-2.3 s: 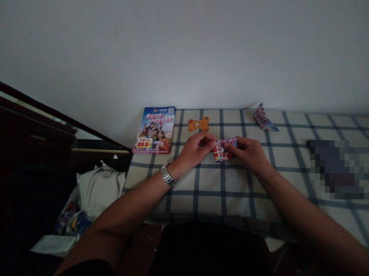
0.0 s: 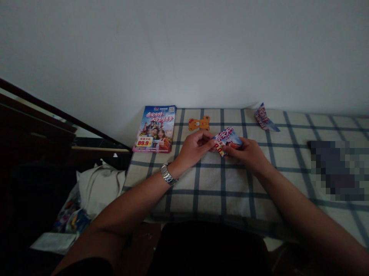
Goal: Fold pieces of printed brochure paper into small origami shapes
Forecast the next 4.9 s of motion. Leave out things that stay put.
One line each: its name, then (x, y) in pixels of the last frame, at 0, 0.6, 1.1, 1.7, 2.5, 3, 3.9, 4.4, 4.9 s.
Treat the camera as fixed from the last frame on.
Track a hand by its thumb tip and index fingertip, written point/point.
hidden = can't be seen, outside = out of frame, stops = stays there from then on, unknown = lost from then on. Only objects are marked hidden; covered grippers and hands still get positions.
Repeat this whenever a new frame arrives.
small folded brochure paper: (226, 140) (224, 137) (224, 137) (225, 147) (222, 148) (221, 149) (221, 157) (224, 150) (224, 150)
left hand: (218, 142)/(213, 141) (215, 138)/(210, 137) (216, 139)/(211, 139) (217, 144)/(218, 139) (215, 142)/(218, 139) (215, 142)/(219, 138) (218, 148)/(224, 144) (221, 148)/(224, 138) (220, 147)/(224, 136)
right hand: (221, 148)/(223, 148) (221, 151)/(221, 149) (222, 150)/(221, 148) (226, 144)/(228, 145) (230, 141)/(227, 145) (229, 142)/(227, 145) (221, 153)/(220, 154) (223, 146)/(225, 148) (221, 150)/(223, 150)

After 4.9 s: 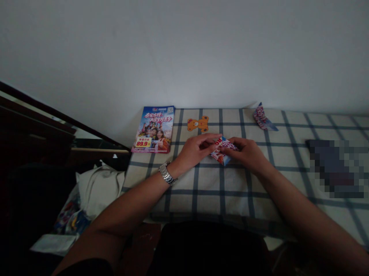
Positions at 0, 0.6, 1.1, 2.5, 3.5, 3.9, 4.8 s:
small folded brochure paper: (223, 150) (223, 149) (224, 148) (221, 146) (220, 142) (220, 142) (222, 140)
left hand: (219, 146)/(222, 136) (219, 149)/(224, 136) (220, 147)/(221, 137) (217, 144)/(214, 146) (214, 140)/(210, 135) (214, 138)/(211, 134) (212, 141)/(215, 138)
right hand: (220, 150)/(222, 149) (220, 149)/(223, 149) (222, 147)/(224, 150) (222, 147)/(222, 150) (230, 139)/(228, 149) (230, 138)/(229, 149) (234, 136)/(230, 148)

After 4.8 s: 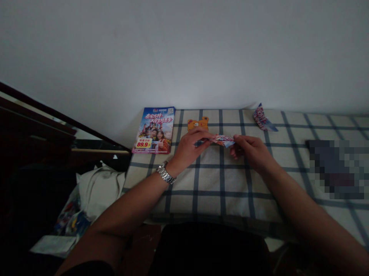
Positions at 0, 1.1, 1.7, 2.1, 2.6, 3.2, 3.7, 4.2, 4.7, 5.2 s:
small folded brochure paper: (222, 140) (223, 142) (222, 142) (219, 144) (216, 155) (219, 151) (218, 149) (217, 145) stops
left hand: (212, 141)/(215, 139) (216, 144)/(215, 145) (215, 141)/(214, 143) (213, 139)/(212, 138) (216, 145)/(219, 141) (218, 155)/(221, 149) (217, 159)/(222, 147) (208, 152)/(220, 145) (210, 152)/(220, 144) (213, 152)/(219, 147)
right hand: (234, 136)/(231, 148) (226, 143)/(226, 144) (229, 142)/(224, 141) (228, 142)/(225, 141) (222, 149)/(221, 145) (227, 144)/(226, 141) (226, 145)/(224, 147) (228, 145)/(225, 143) stops

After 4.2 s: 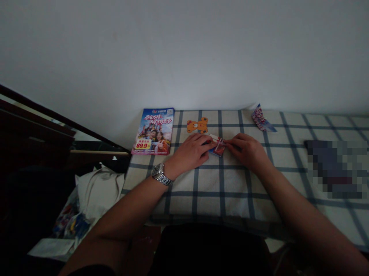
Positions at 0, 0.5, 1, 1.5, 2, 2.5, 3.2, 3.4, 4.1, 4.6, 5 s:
left hand: (207, 152)/(219, 145) (209, 152)/(219, 145) (212, 153)/(218, 148) (211, 154)/(218, 149) (210, 151)/(212, 148) (212, 150)/(211, 149) (211, 144)/(210, 144) stops
right hand: (227, 145)/(224, 144) (228, 146)/(224, 144) (227, 148)/(224, 144) (224, 150)/(220, 149) (226, 150)/(221, 150) (226, 149)/(221, 149) (224, 144)/(222, 145) (222, 143)/(221, 142) (219, 144)/(217, 139) (219, 146)/(217, 138) (219, 147)/(218, 139)

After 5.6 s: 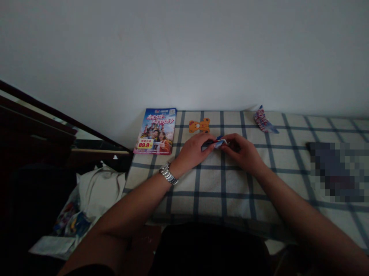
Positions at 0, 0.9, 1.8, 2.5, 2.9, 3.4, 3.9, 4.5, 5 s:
small folded brochure paper: (220, 143) (222, 148) (222, 146) (223, 144) (223, 144) (222, 146) (222, 148) (222, 149) (221, 152)
left hand: (214, 145)/(217, 142) (216, 146)/(219, 144) (218, 144)/(216, 142) (217, 143)/(215, 139) (217, 142)/(213, 141) (217, 143)/(211, 143) (217, 146)/(217, 144) (217, 146)/(217, 146) (219, 151)/(219, 151)
right hand: (222, 147)/(222, 142) (222, 149)/(224, 144) (228, 144)/(229, 145) (231, 141)/(232, 143) (230, 142)/(231, 144) (228, 143)/(229, 145) (227, 144)/(228, 146) (226, 145)/(227, 146) (223, 149)/(223, 150)

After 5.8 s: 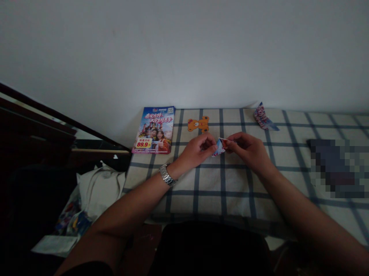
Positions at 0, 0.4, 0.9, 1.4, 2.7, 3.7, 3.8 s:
left hand: (219, 148)/(215, 147) (220, 148)/(223, 143) (216, 142)/(215, 140) (217, 142)/(216, 140) (218, 143)/(217, 141) (219, 147)/(221, 146) (219, 146)/(220, 144)
right hand: (226, 144)/(228, 143) (223, 148)/(225, 147) (229, 140)/(226, 140) (232, 138)/(229, 140) (227, 142)/(227, 146) (225, 146)/(225, 150) (226, 143)/(224, 149)

